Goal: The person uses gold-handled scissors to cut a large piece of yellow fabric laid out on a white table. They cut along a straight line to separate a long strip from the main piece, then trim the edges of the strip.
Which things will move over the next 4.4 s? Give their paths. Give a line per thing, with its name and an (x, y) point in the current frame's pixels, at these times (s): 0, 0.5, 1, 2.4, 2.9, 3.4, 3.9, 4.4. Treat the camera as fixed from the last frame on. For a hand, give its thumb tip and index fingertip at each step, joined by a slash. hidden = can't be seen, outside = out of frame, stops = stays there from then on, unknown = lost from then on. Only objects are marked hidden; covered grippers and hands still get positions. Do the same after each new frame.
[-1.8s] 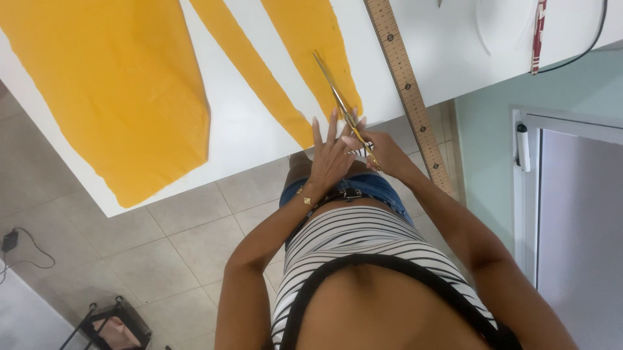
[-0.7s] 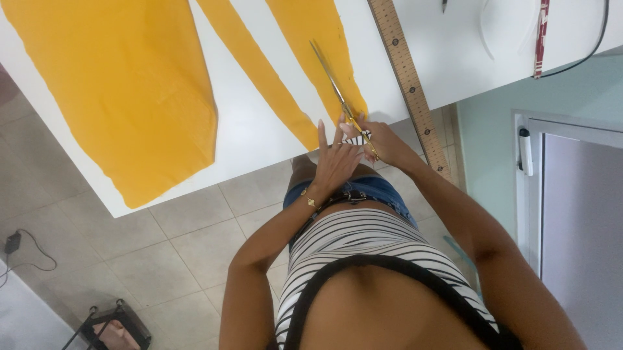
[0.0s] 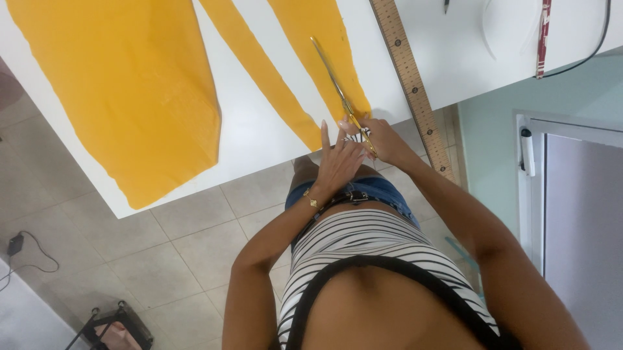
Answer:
gold-handled scissors: (347, 104) (344, 95) (341, 86) (330, 68) (349, 79) (355, 91) (355, 82) (353, 78)
left hand: (364, 154)/(363, 139) (366, 153)/(360, 139) (368, 154)/(366, 136) (372, 158)/(379, 133) (364, 147)/(374, 130) (379, 136)/(366, 123) (381, 139)/(370, 127) (377, 139)/(365, 129)
right hand: (354, 139)/(352, 137) (348, 130)/(350, 130) (343, 123)/(336, 114) (333, 105)/(332, 82) (354, 120)/(352, 99) (372, 124)/(356, 111) (374, 116)/(359, 105) (371, 127)/(355, 104)

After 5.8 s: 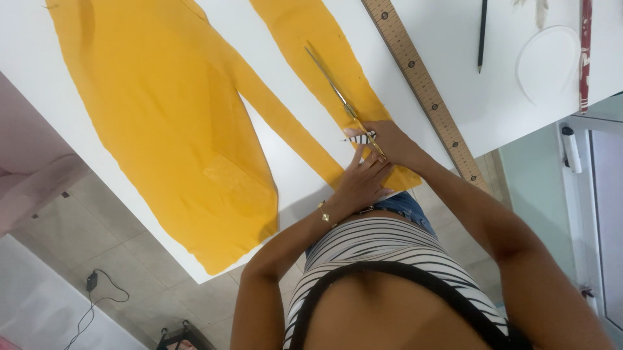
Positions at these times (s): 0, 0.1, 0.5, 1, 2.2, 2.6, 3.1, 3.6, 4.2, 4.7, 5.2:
gold-handled scissors: (349, 109) (348, 109) (344, 101) (340, 95) (334, 86) (327, 75) (321, 66) (319, 57) (314, 44) (310, 32) (306, 21)
left hand: (400, 192)/(395, 160) (402, 192)/(395, 160) (403, 192)/(401, 158) (403, 191)/(404, 156) (403, 191)/(407, 156) stops
right hand: (368, 155)/(351, 140) (369, 153)/(354, 140) (364, 150)/(352, 137) (357, 133)/(345, 124) (340, 118)/(342, 123) (330, 108)/(335, 115) (324, 99)/(326, 110) (322, 88)/(327, 99) (304, 62)/(332, 83) (321, 64)/(334, 72) (292, 36)/(331, 64)

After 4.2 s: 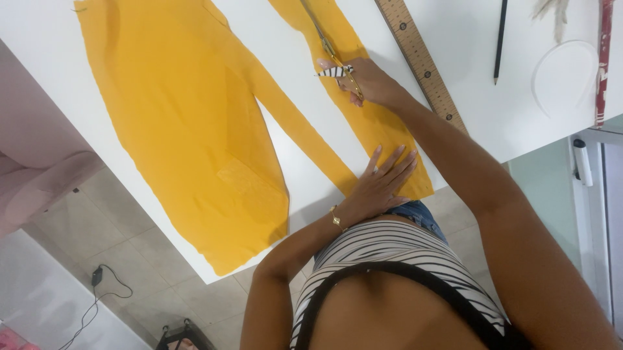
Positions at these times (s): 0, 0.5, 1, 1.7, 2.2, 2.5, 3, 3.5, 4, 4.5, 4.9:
gold-handled scissors: (328, 48) (325, 36) (321, 25) (321, 19) (319, 11) (309, 0) (294, 26) (288, 43) (292, 41) (297, 41) (302, 39)
left hand: (412, 200)/(416, 161) (411, 200)/(418, 162) (411, 201)/(418, 163) (415, 202)/(419, 164) (417, 203)/(420, 165) (415, 207)/(419, 166) (385, 198)/(395, 196) (244, 1)/outside outside outside outside
right hand: (318, 65)/(344, 87) (334, 68)/(346, 76) (307, 40)/(344, 68) (328, 43)/(343, 51) (329, 39)/(338, 46) (327, 38)/(327, 43) (286, 58)/(306, 72) (293, 72)/(296, 84) (303, 73)/(305, 86) (309, 74)/(308, 84) (317, 79)/(308, 67)

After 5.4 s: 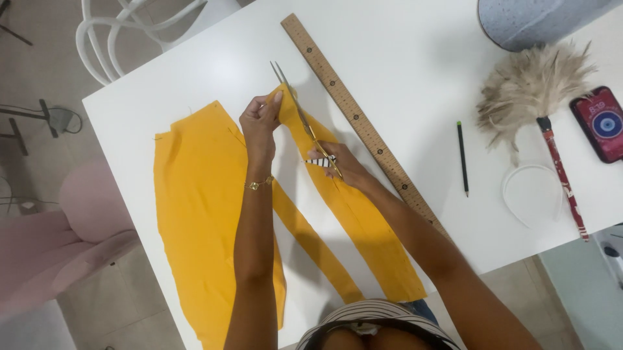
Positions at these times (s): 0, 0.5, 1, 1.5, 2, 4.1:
gold-handled scissors: (310, 131) (306, 128) (305, 122) (302, 116) (303, 119) (388, 132)
long yellow fabric strip: (336, 199) (330, 198) (327, 198) (327, 201) (327, 204) (307, 153)
right hand: (321, 168)/(315, 159) (311, 174)/(316, 159) (315, 163)/(313, 157) (311, 158)/(310, 153) (312, 159)/(313, 157) (365, 248)/(364, 256)

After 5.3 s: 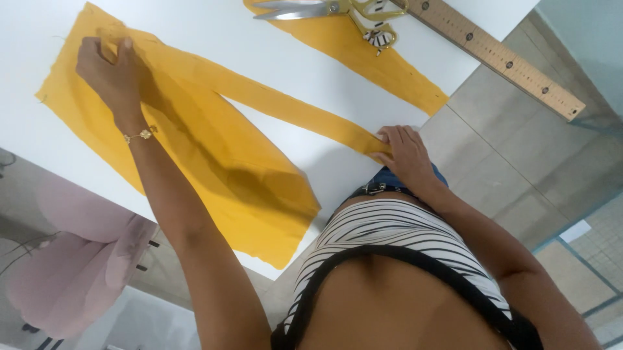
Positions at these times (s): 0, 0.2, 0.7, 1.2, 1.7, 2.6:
gold-handled scissors: (336, 8) (336, 8) (336, 8) (336, 8) outside outside
narrow yellow fabric strip: (263, 100) (250, 91) (272, 26) outside outside outside
long yellow fabric strip: (263, 97) (250, 87) (271, 23) outside outside outside
tapered yellow fabric piece: (349, 47) (349, 47) (349, 47) (349, 47) outside outside
left hand: (120, 38)/(109, 51) (99, 32)/(99, 43) outside outside outside outside
right hand: (374, 154)/(381, 137) (371, 149)/(378, 142) (428, 96)/(431, 87) (479, 4)/outside (368, 7)/outside (363, 9)/outside

